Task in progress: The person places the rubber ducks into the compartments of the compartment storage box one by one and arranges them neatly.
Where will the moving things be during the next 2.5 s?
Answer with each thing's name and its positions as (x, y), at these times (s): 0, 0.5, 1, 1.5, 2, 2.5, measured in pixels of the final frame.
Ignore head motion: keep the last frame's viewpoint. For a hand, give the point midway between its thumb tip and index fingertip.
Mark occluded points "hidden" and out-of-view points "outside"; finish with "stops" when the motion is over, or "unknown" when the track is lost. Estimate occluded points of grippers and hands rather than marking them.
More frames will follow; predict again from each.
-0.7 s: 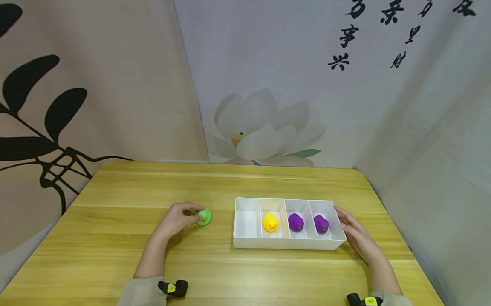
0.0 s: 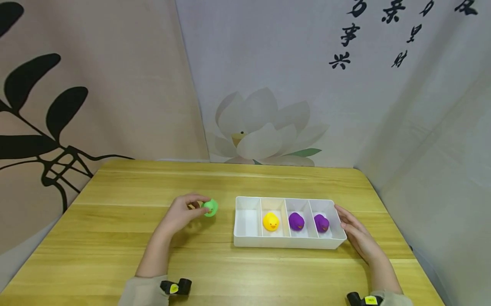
green rubber duck: (210, 207) (222, 207) (239, 208) (248, 210) (248, 217) (247, 219)
left hand: (206, 205) (220, 203) (236, 204) (244, 209) (247, 214) (246, 216)

